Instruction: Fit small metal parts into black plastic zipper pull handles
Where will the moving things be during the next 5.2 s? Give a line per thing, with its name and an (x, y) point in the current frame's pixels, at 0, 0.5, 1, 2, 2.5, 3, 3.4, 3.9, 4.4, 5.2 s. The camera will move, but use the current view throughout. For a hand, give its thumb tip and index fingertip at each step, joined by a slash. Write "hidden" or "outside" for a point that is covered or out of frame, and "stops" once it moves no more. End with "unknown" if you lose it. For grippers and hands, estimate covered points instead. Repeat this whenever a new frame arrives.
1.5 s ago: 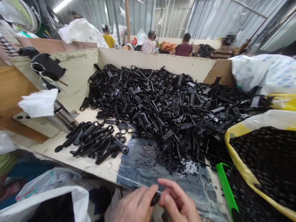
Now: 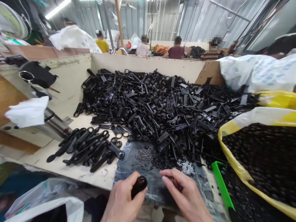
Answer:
black plastic pull handle: (138, 186) (151, 181) (151, 179) hidden hidden hidden (151, 191) (152, 194) (150, 189) (146, 178)
thin metal-tipped pick tool: (175, 183) (153, 166) (178, 182) (170, 186) (167, 189) (173, 194) (179, 192) (167, 197) (175, 192) (163, 171)
left hand: (141, 187)/(142, 193) (142, 182)/(152, 177) (147, 177)/(153, 181) unknown
right hand: (164, 177)/(159, 177) (154, 165)/(151, 170) (168, 177)/(164, 183) (160, 178)/(156, 179) (161, 184)/(156, 188) (161, 190)/(158, 189) (165, 187)/(163, 189) (160, 194)/(157, 192) (165, 188)/(161, 185) (161, 169)/(156, 172)

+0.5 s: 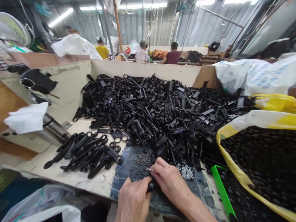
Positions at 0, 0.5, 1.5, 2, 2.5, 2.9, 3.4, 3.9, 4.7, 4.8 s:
black plastic pull handle: (150, 187) (150, 184) hidden hidden hidden (150, 198) (150, 201) (149, 196) (145, 184) (148, 181)
thin metal-tipped pick tool: (152, 171) (177, 188) (169, 192) (166, 196) (172, 200) (178, 198) (166, 204) (174, 198) (162, 177) (155, 170)
left hand: (141, 188)/(151, 182) (146, 182)/(152, 187) unknown
right hand: (153, 170)/(150, 176) (167, 183)/(164, 189) (159, 184)/(155, 185) (159, 190)/(155, 194) (160, 196)/(157, 196) (164, 193)/(162, 195) (159, 200)/(156, 199) (164, 194)/(160, 191) (160, 174)/(155, 178) (158, 173)/(154, 176)

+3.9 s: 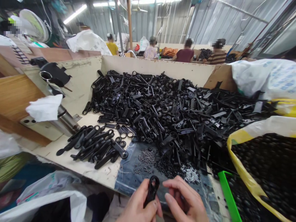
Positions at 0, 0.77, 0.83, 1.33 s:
black plastic pull handle: (152, 192) (148, 180) (151, 178) (142, 179)
thin metal-tipped pick tool: (178, 197) (166, 175) (159, 168) (158, 165)
left hand: (155, 200)/(157, 186) (144, 178)/(148, 178) (144, 177)/(150, 178) (144, 176)/(146, 178)
right hand: (167, 192)/(164, 188) (164, 173)/(159, 175) (162, 171)/(157, 173) (159, 165)/(156, 169)

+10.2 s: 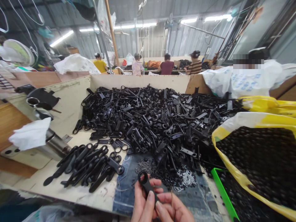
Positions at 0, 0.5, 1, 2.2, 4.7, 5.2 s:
black plastic pull handle: (148, 188) hidden hidden (117, 169) stops
thin metal-tipped pick tool: hidden (176, 190) hidden hidden (155, 148) (173, 134)

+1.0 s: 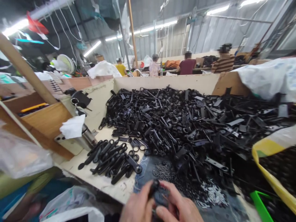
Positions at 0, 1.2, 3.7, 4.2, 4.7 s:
thin metal-tipped pick tool: hidden hidden (173, 151) (195, 138) (192, 179)
right hand: (158, 206)/(155, 188) (112, 147)/(112, 140) (176, 158)/(176, 155) (194, 142)/(191, 139) (184, 173)/(181, 171)

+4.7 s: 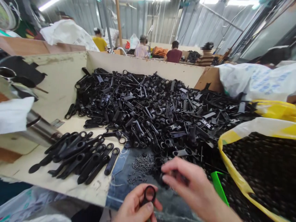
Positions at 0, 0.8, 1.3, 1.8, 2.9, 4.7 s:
black plastic pull handle: hidden (154, 209) (155, 213) (156, 218) (124, 212) hidden
thin metal-tipped pick tool: (172, 173) hidden hidden hidden (164, 209) (170, 204)
right hand: (165, 167)/(162, 166) (166, 206)/(161, 208) unknown

